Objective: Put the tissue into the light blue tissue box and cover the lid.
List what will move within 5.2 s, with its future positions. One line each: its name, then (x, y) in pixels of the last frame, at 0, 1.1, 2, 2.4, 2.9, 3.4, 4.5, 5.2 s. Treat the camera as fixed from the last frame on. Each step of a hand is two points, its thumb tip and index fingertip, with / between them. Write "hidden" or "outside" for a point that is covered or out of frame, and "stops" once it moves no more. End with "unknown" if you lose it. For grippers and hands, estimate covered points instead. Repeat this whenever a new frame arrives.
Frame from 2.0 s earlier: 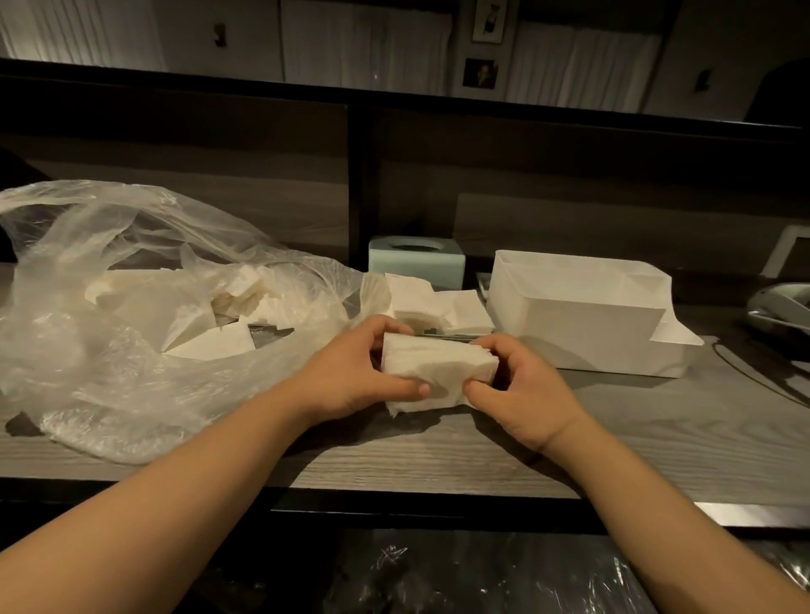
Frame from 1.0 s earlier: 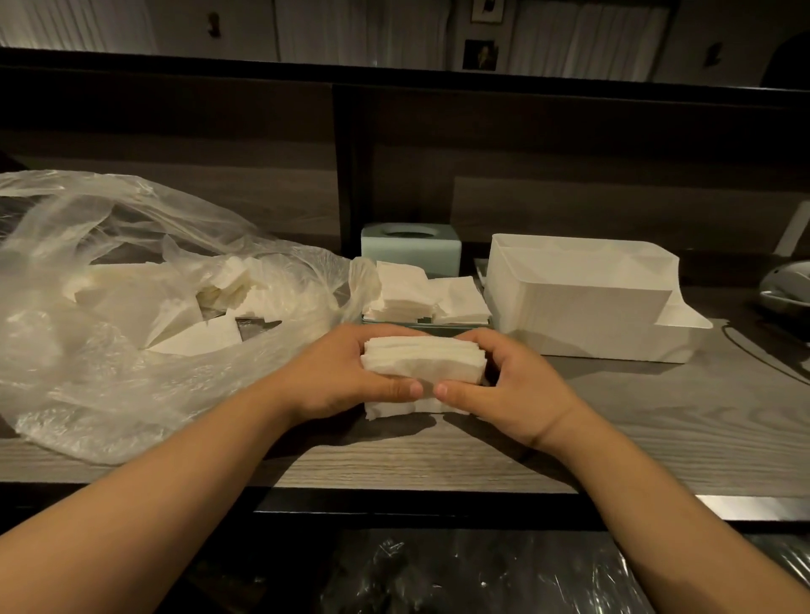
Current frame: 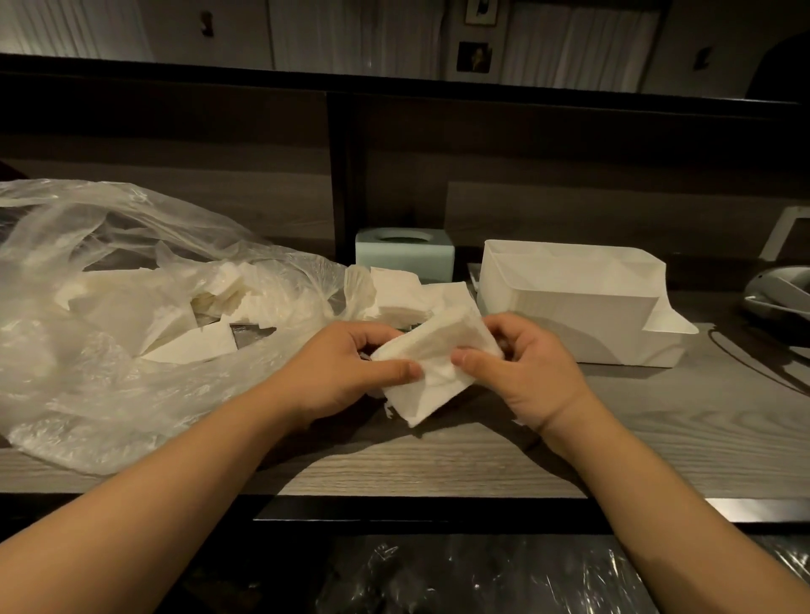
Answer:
stack of white tissues: (437, 363) (455, 285) (452, 294) (450, 300) (436, 285) (439, 284) (438, 274) (450, 287)
clear plastic bag: (146, 325) (146, 325) (146, 325) (146, 325) (146, 325) (146, 325) (146, 325) (158, 346)
left hand: (416, 369)/(420, 352) (446, 268)/(416, 282) (390, 271)/(371, 246) (370, 237)/(378, 259) (430, 321)/(404, 247) (417, 288)/(419, 261) (410, 295)/(414, 264) (264, 240)/(279, 256)
right hand: (451, 355)/(457, 329) (440, 257)/(446, 250) (443, 249)/(451, 249) (423, 261)/(448, 253) (434, 264)/(448, 264) (444, 279)/(451, 271) (420, 288)/(430, 267) (302, 242)/(290, 221)

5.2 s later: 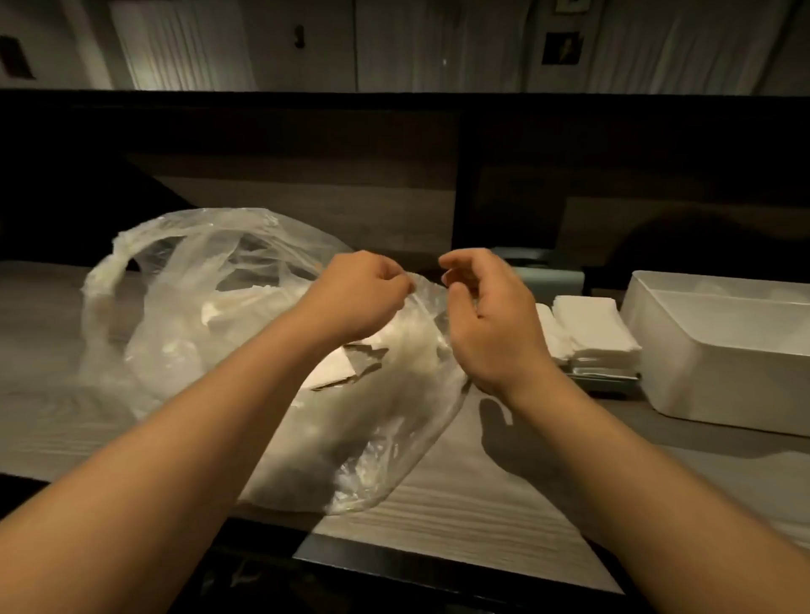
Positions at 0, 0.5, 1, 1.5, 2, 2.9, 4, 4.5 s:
clear plastic bag: (285, 361) (295, 370) (289, 372) (291, 366) (286, 371) (275, 384) stops
small stack of white tissues: hidden hidden hidden hidden hidden hidden (362, 306) (337, 312)
left hand: (407, 272)/(417, 287) (317, 328)/(270, 303) (306, 337)/(266, 298) (293, 310)/(268, 305) (350, 272)/(348, 279) (320, 280)/(334, 271) (369, 318)/(375, 308) (305, 294)/(366, 300)
right hand: (452, 278)/(439, 256) (352, 350)/(360, 325) (350, 364)/(361, 342) (351, 352)/(379, 321) (377, 326)/(386, 292) (285, 375)/(318, 373) (377, 291)/(388, 259) (367, 289)/(369, 273)

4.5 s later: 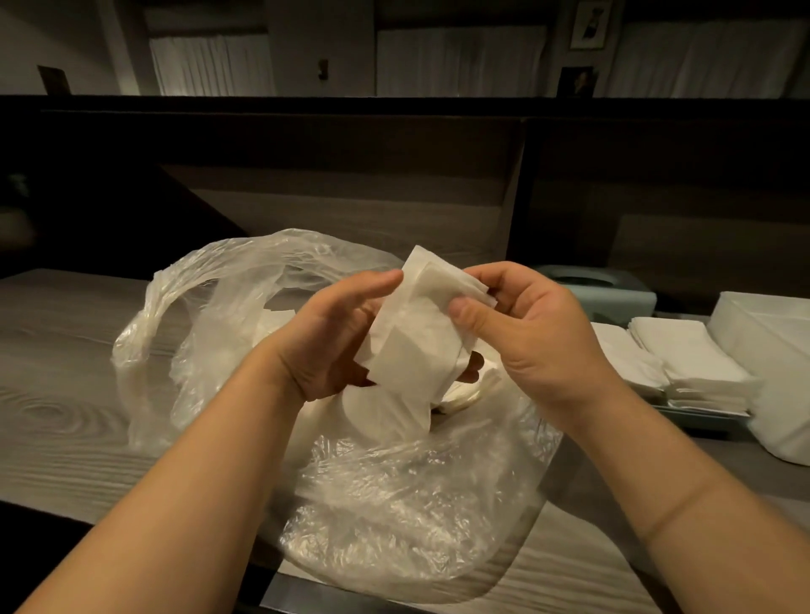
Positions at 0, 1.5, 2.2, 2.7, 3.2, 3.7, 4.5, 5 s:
small stack of white tissues: (421, 327) (419, 308) (382, 293) (375, 293) (404, 327) (410, 339) (383, 298) (375, 296)
folded white tissue: hidden (393, 412) (393, 412) (407, 374) (432, 350) (433, 343) hidden hidden
left hand: (407, 302)/(453, 314) (406, 267)/(453, 266) (379, 262)/(418, 258) (369, 255)/(413, 262) (425, 276)/(478, 317) (426, 260)/(503, 331) (370, 249)/(420, 266) (353, 241)/(408, 262)
right hand: (450, 301)/(451, 283) (441, 306)/(431, 319) (407, 343)/(418, 343) (419, 355)/(418, 351) (445, 310)/(444, 324) (446, 298)/(449, 288) (415, 343)/(424, 363) (397, 401)/(407, 393)

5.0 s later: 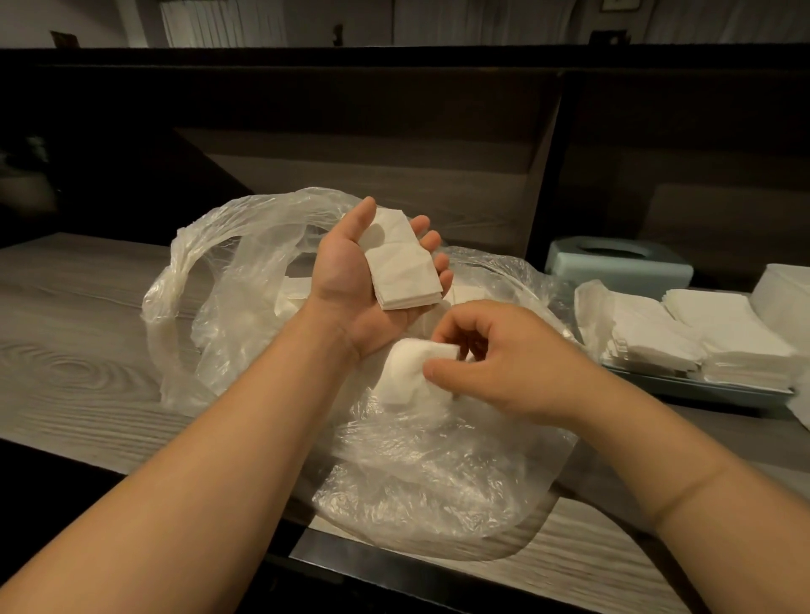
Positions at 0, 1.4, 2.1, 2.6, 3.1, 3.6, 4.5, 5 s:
small stack of white tissues: (399, 260) (397, 257) (395, 257) (395, 258) (395, 257) (421, 270) (439, 309) (452, 319)
folded white tissue: hidden (460, 344) (443, 338) (440, 340) (450, 340) (471, 310) (505, 292) (464, 319)
left hand: (378, 200)/(433, 225) (379, 196)/(433, 219) (379, 195)/(433, 218) (377, 195)/(432, 218) (377, 195)/(430, 218) (436, 222)/(482, 253) (458, 228)/(510, 281) (481, 233)/(531, 300)
right hand: (422, 365)/(432, 358) (470, 283)/(495, 276) (426, 342)/(446, 345) (429, 326)/(445, 344) (444, 339)/(447, 343) (490, 256)/(471, 253) (526, 229)/(523, 246) (486, 252)/(483, 254)

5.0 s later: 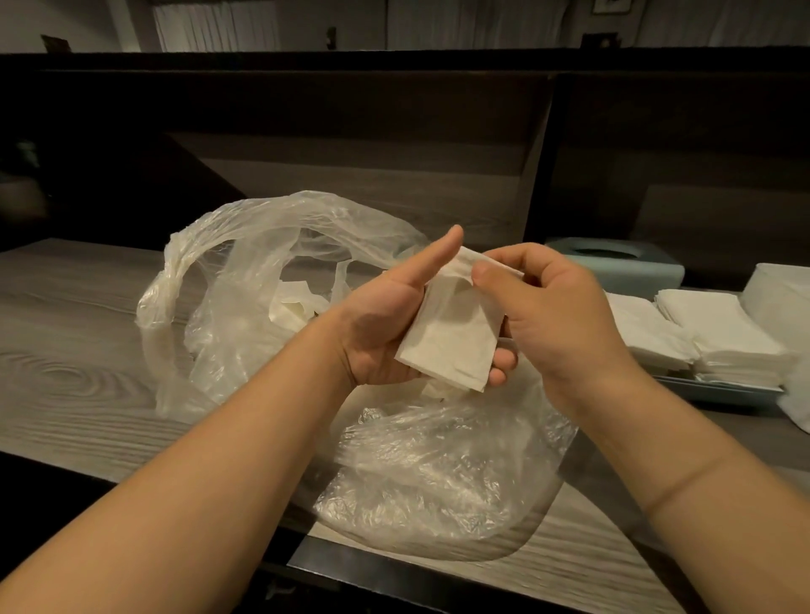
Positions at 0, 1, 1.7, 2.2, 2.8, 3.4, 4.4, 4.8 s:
small stack of white tissues: (445, 322) (395, 267) (393, 265) (396, 265) (421, 278) (420, 308) (410, 277) (436, 316)
long folded white tissue: hidden (454, 332) (450, 332) (472, 316) (547, 330) (449, 357) (444, 333) (451, 298)
left hand: (473, 235)/(525, 301) (375, 208)/(430, 233) (371, 206)/(426, 232) (385, 210)/(432, 232) (421, 219)/(474, 253) (449, 221)/(513, 296) (406, 224)/(449, 255) (458, 241)/(499, 291)
right hand: (478, 254)/(476, 256) (437, 318)/(447, 346) (441, 325)/(443, 332) (459, 286)/(464, 305) (588, 238)/(577, 270) (472, 255)/(466, 268) (420, 344)/(419, 314) (458, 274)/(473, 256)

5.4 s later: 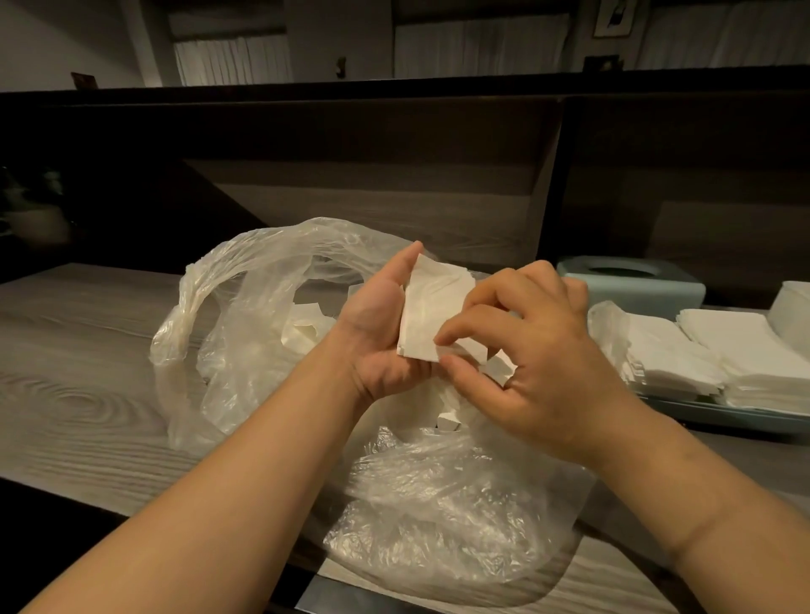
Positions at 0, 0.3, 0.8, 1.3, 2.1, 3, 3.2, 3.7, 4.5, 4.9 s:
small stack of white tissues: (434, 310) (436, 310) (440, 331) (459, 363) (415, 294) (411, 295) (411, 296) (412, 298) (411, 298) (427, 310)
long folded white tissue: (440, 310) (443, 311) (490, 372) (469, 357) hidden hidden hidden hidden hidden hidden
folded white tissue: hidden hidden hidden hidden (462, 368) (467, 378) (466, 368) (475, 361) (486, 349) (470, 334)
left hand: (431, 243)/(497, 290) (433, 250)/(494, 292) (455, 250)/(511, 317) (516, 323)/(542, 345) (407, 238)/(454, 253) (405, 240)/(450, 258) (405, 242)/(448, 259) (407, 245)/(448, 263) (408, 247)/(447, 264) (459, 254)/(502, 294)
right hand: (438, 361)/(436, 340) (444, 349)/(442, 341) (485, 293)/(481, 307) (498, 283)/(495, 265) (456, 363)/(461, 354) (453, 379)/(446, 368) (471, 367)/(488, 383) (472, 348)/(484, 378) (476, 331)/(477, 337) (492, 292)/(474, 287)

